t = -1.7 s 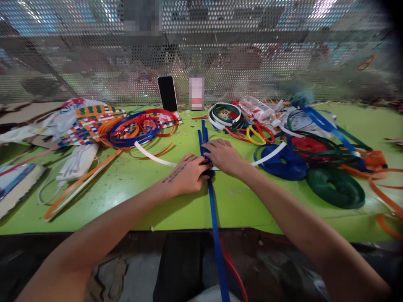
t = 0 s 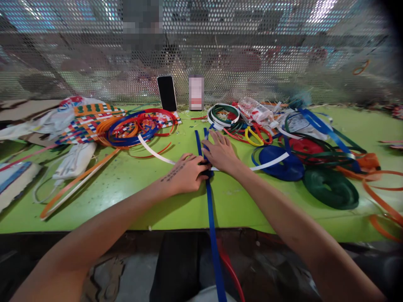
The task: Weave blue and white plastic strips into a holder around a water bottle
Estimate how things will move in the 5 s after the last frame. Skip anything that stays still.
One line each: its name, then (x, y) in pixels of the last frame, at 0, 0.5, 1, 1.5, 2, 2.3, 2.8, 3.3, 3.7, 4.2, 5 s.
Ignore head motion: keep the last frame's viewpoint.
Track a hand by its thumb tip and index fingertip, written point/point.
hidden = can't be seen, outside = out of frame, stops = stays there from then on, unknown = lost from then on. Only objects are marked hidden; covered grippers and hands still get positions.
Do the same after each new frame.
left hand: (206, 177)/(212, 169) (206, 177)/(212, 170) (206, 177)/(213, 169) (205, 177)/(210, 165) (206, 177)/(210, 167) (206, 177)/(210, 168) (203, 167)/(208, 170) (202, 166)/(209, 169) (200, 159)/(207, 160) (201, 159)/(209, 151) (201, 160)/(210, 151)
right hand: (204, 149)/(202, 142) (205, 149)/(204, 145) (211, 144)/(203, 142) (210, 161)/(206, 154) (211, 161)/(206, 153) (210, 162)/(205, 153) (210, 162)/(205, 153) (211, 162)/(204, 155) (211, 164)/(205, 155) (212, 164)/(210, 154) (212, 164)/(210, 154)

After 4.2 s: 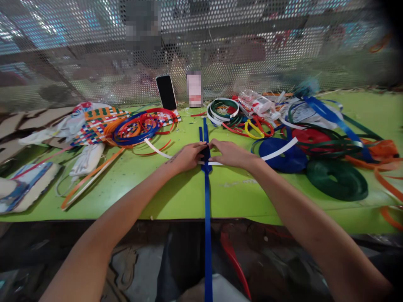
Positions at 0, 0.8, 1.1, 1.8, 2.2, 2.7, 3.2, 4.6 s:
left hand: (200, 155)/(208, 147) (200, 155)/(209, 147) (200, 155)/(210, 147) (199, 155)/(210, 146) (199, 159)/(210, 149) (199, 155)/(209, 148) (205, 158)/(209, 147) (209, 166)/(208, 147)
right hand: (211, 159)/(209, 149) (211, 159)/(208, 149) (210, 156)/(208, 149) (212, 153)/(209, 151) (208, 162)/(208, 161) (212, 162)/(210, 164) (211, 165)/(209, 166) (209, 167)/(212, 168)

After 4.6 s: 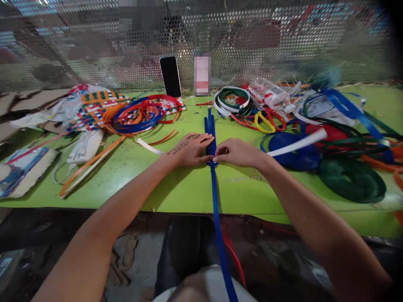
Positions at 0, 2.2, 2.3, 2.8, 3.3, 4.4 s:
right hand: (214, 161)/(217, 161) (204, 168)/(208, 163) (206, 169)/(209, 163) (213, 172)/(223, 161) (216, 169)/(217, 162) (214, 161)/(208, 163)

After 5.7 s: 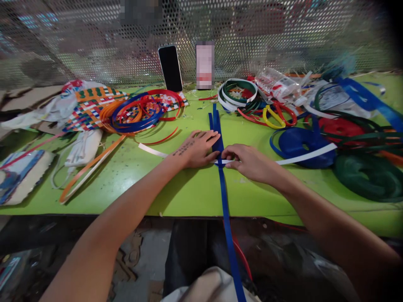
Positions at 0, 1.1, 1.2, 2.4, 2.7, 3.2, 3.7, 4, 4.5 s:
right hand: (226, 164)/(222, 162) (214, 168)/(213, 162) (214, 169)/(213, 162) (215, 168)/(215, 162) (218, 167)/(215, 163) (221, 168)/(218, 169) (205, 179)/(213, 163) (207, 179)/(213, 166) (210, 180)/(215, 165)

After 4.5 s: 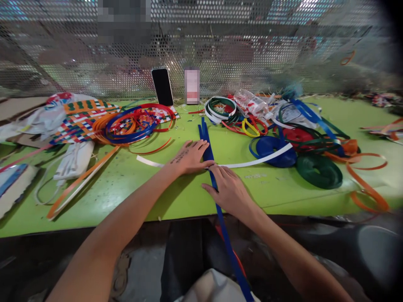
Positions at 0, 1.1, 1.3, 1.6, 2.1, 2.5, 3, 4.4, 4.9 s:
right hand: (203, 183)/(206, 169) (228, 170)/(226, 161) (222, 169)/(222, 167) (223, 167)/(219, 167) (219, 165)/(219, 166) (213, 164)/(218, 162) (214, 164)/(218, 162) (214, 165)/(219, 167) (212, 162)/(219, 164)

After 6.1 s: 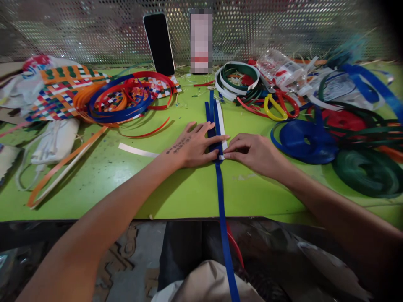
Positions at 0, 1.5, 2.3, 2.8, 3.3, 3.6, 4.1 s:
right hand: (222, 153)/(223, 156) (230, 167)/(221, 165) stops

